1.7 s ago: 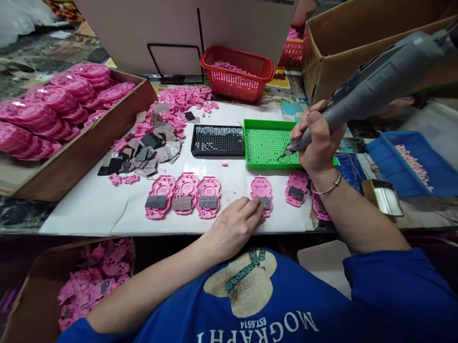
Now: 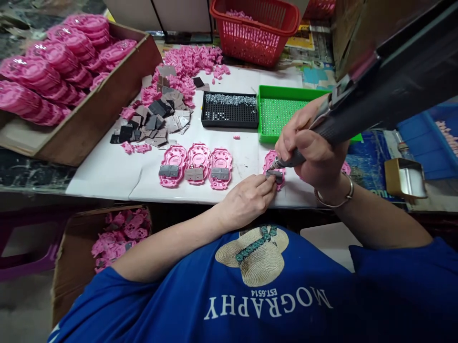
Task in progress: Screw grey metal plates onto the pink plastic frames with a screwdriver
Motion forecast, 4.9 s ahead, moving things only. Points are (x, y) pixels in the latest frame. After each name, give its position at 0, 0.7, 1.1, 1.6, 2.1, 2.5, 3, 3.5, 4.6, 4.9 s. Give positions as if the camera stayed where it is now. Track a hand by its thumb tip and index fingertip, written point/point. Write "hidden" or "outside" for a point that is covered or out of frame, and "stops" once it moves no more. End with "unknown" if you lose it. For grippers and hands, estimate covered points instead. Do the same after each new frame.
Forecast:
grey electric screwdriver: (372, 100) outside (393, 121) (366, 121) (385, 122) (381, 121) (370, 119) (371, 116) (409, 13) (402, 21)
pink plastic frame with grey plate: (274, 169) (296, 165) stops
pink plastic frame with grey plate: (220, 168) (220, 168) (222, 162) (226, 166) (251, 168) stops
left hand: (273, 193)/(276, 185) (291, 190)/(288, 190) (236, 183)/(238, 169) (231, 181)/(234, 170) (254, 183)/(257, 177) (249, 181)/(256, 176) (253, 183)/(257, 177) (252, 182)/(257, 177) (246, 183)/(255, 176) (247, 183)/(256, 176)
right hand: (293, 134)/(297, 128) (446, 91)/(432, 77) (434, 94)/(402, 86) (389, 98)/(364, 88) (384, 108)/(373, 92) (379, 110)/(369, 91) (368, 106)/(357, 89) (384, 104)/(366, 88) (332, 52)/(334, 49) (323, 60)/(326, 59)

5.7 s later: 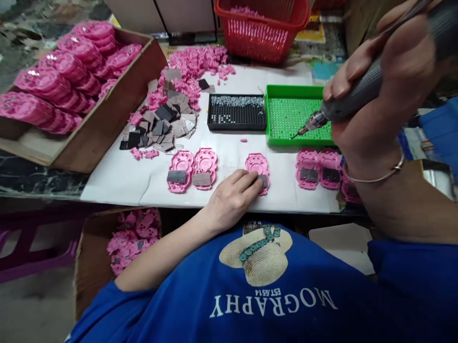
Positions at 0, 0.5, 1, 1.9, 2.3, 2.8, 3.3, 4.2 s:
grey electric screwdriver: (383, 74) (351, 130) (343, 133) (338, 133) (355, 127) (364, 123) (361, 131) (341, 137)

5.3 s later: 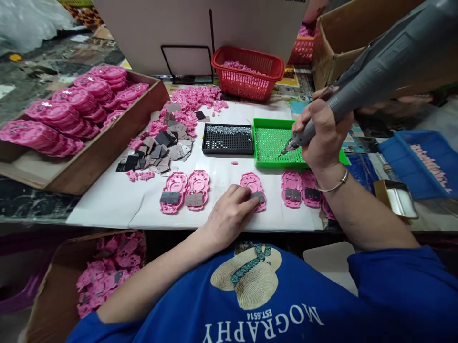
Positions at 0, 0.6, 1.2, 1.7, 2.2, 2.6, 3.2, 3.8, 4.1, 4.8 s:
grey electric screwdriver: (372, 74) (357, 85) (325, 162) (315, 177) (310, 179) (309, 178) (359, 130) (353, 81) (351, 82) (339, 105)
left hand: (256, 206)/(260, 201) (256, 204)/(261, 200) (254, 202)/(256, 193) (251, 201)/(256, 190) (252, 201)/(257, 191) (252, 201)/(256, 191) (254, 203)/(258, 191) (255, 203)/(261, 189) (255, 203)/(261, 190) (254, 207)/(256, 177)
right hand: (310, 101)/(317, 99) (299, 111)/(305, 107) (317, 154)/(312, 143) (291, 178)/(294, 164) (288, 180)/(287, 167) (284, 182)/(292, 170) (341, 120)/(333, 112) (297, 105)/(303, 103) (295, 109)/(301, 106) (319, 92)/(322, 94)

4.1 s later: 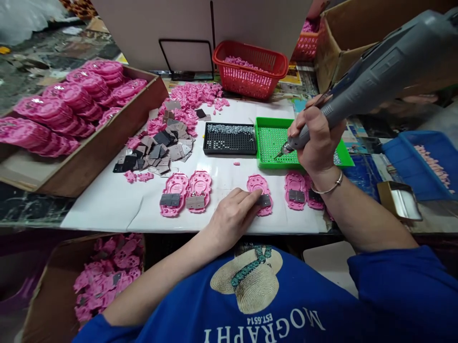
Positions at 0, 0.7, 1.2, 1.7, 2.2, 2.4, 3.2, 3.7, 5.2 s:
grey electric screwdriver: (366, 81) (356, 107) (332, 179) (324, 188) (340, 173) (352, 147) (358, 80) (363, 78) (321, 156)
left hand: (259, 206)/(265, 192) (257, 209)/(259, 179) (258, 210)/(259, 179) (256, 208)/(260, 179) (255, 207)/(258, 178) (255, 208)/(259, 180) (256, 205)/(262, 201) (258, 206)/(263, 202) (256, 205)/(247, 163)
right hand: (304, 109)/(309, 106) (335, 92)/(336, 94) (293, 192)/(293, 170) (288, 200)/(290, 181) (306, 178)/(303, 161) (342, 136)/(333, 129) (298, 109)/(303, 106) (300, 104)/(308, 102) (256, 187)/(263, 177)

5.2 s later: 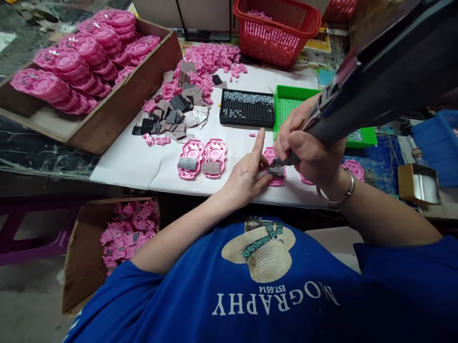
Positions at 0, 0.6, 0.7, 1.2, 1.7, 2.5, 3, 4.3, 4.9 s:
grey electric screwdriver: (369, 95) (457, 77) (444, 88) (387, 114) (378, 117) (380, 113) (379, 113) (395, 96) (438, 4)
pink plastic frame with grey plate: (274, 168) (281, 167) (292, 169) stops
pink plastic frame with grey plate: (214, 158) (214, 158) (214, 158) (214, 158) (234, 161) (252, 163) (252, 162) (252, 161) (259, 160)
left hand: (270, 175)/(266, 129) (278, 177)/(287, 136) (287, 177)/(299, 139) (212, 171)/(218, 141) (236, 176)/(239, 152) (249, 177)/(257, 172) (249, 177)/(258, 170) (251, 174)/(258, 167) (258, 172)/(268, 165)
right hand: (285, 136)/(290, 132) (445, 63)/(417, 64) (445, 71)/(416, 71) (413, 86)/(403, 76) (407, 84)/(393, 77) (405, 90)/(389, 76) (397, 95)/(381, 82) (426, 69)/(399, 63) (351, 51)/(354, 45)

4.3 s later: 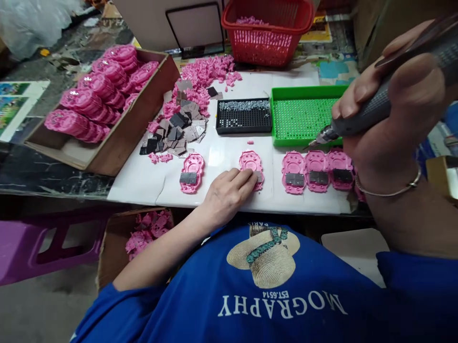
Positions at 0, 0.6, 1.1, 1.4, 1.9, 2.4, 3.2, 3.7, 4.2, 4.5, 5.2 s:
grey electric screwdriver: (390, 97) outside (388, 12) (391, 13) (403, 5) (353, 67) (333, 100) (332, 102) (332, 101) (331, 106) (328, 106)
left hand: (249, 185)/(257, 176) (257, 182)/(266, 174) (256, 182)/(266, 173) (257, 181)/(265, 173) (258, 182)/(266, 173) (259, 181)/(265, 174) (258, 188)/(266, 178) (258, 182)/(265, 174) stops
right hand: (418, 67)/(392, 58) (333, 52)/(338, 44) (315, 66)/(321, 58) (316, 65)/(321, 63) (313, 68)/(319, 65) (351, 33)/(345, 31) (361, 67)/(322, 71) (347, 70)/(323, 72) (345, 71)/(320, 73) (334, 80)/(315, 77) (324, 87)/(313, 79)

